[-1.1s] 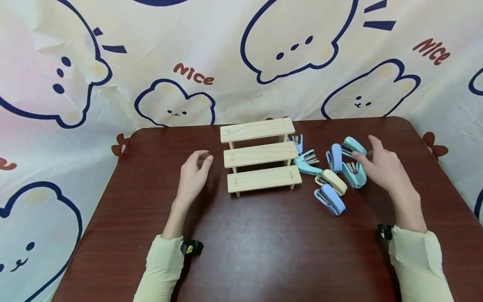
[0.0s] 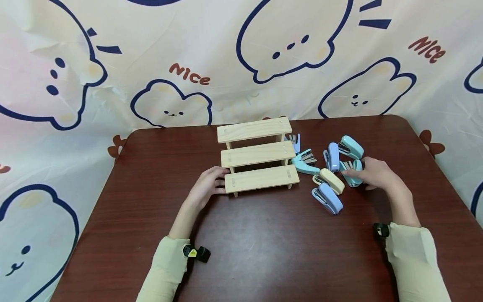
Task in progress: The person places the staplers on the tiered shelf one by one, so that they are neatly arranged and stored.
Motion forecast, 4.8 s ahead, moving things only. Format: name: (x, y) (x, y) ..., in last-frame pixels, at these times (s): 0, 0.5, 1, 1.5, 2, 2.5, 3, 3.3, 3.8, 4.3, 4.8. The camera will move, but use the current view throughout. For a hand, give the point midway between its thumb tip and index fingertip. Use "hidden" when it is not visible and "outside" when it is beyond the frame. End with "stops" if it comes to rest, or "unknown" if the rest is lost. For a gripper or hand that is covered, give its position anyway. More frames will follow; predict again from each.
teal stapler: (352, 174) (354, 170) (355, 172) (369, 161) (354, 136) (326, 122) (311, 116) (304, 112) (293, 110) (284, 114) (280, 115)
right hand: (348, 170) (352, 168) (351, 168) (366, 157) (348, 130) (322, 115) (306, 111) (298, 106) (286, 104) (277, 109) (272, 111)

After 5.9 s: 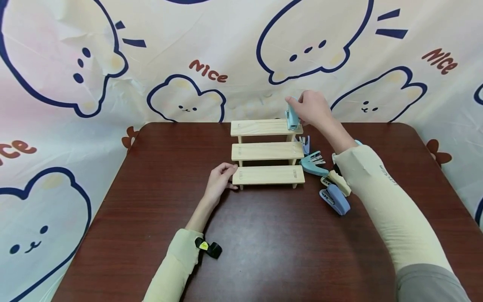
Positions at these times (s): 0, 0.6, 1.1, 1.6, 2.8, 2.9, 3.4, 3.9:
right hand: (287, 105) (306, 109) (326, 124) (345, 135) (337, 164) (337, 164) (334, 163) (338, 163)

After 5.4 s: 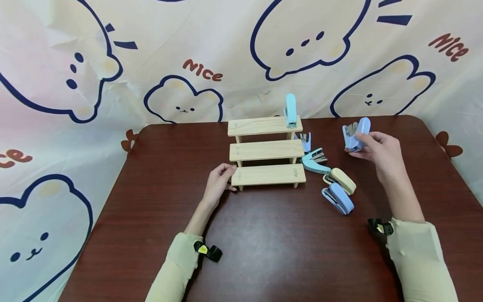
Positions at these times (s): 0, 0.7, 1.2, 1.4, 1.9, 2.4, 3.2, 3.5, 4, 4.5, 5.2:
periwinkle blue stapler: (356, 137) (350, 114) (332, 105) (324, 103) (300, 102) (281, 107) (266, 113) stops
right hand: (351, 133) (345, 110) (326, 101) (319, 101) (296, 100) (273, 108) (259, 118) stops

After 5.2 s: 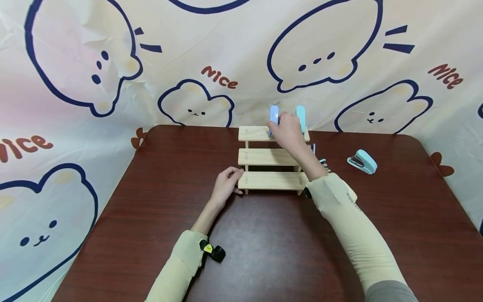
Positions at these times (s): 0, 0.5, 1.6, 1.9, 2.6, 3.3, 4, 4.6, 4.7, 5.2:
teal stapler: (363, 162) (363, 162) (363, 162) (363, 162) (363, 162) (364, 162) (359, 163) (365, 151) (366, 148) (366, 141)
right hand: (267, 124) (267, 123) (347, 145) (363, 144) (372, 151) (362, 164) (355, 165) (359, 151) (361, 148) (365, 133)

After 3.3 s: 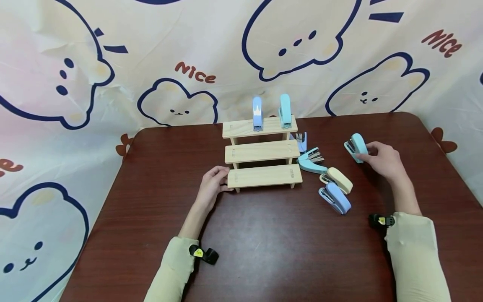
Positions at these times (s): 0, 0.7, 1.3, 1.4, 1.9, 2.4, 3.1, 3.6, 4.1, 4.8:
teal stapler: (357, 148) (351, 151) (356, 138) (356, 135) (354, 128) (339, 118) (285, 108) (253, 107) (234, 112) (227, 116)
right hand: (357, 150) (349, 153) (351, 138) (352, 135) (354, 118) (340, 114) (284, 103) (252, 98) (230, 109) (220, 120)

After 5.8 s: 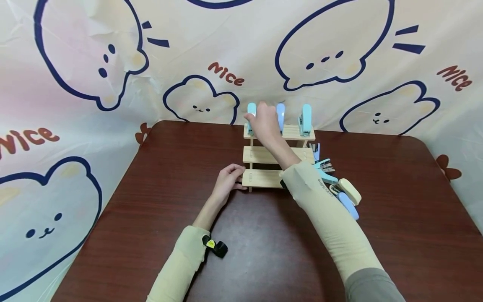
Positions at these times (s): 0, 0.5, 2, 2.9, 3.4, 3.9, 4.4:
cream stapler: (348, 191) (348, 191) (348, 191) (349, 186) (356, 184) (367, 166) (348, 153)
right hand: (243, 116) (244, 116) (339, 157) (340, 189) (347, 185) (356, 167) (340, 152)

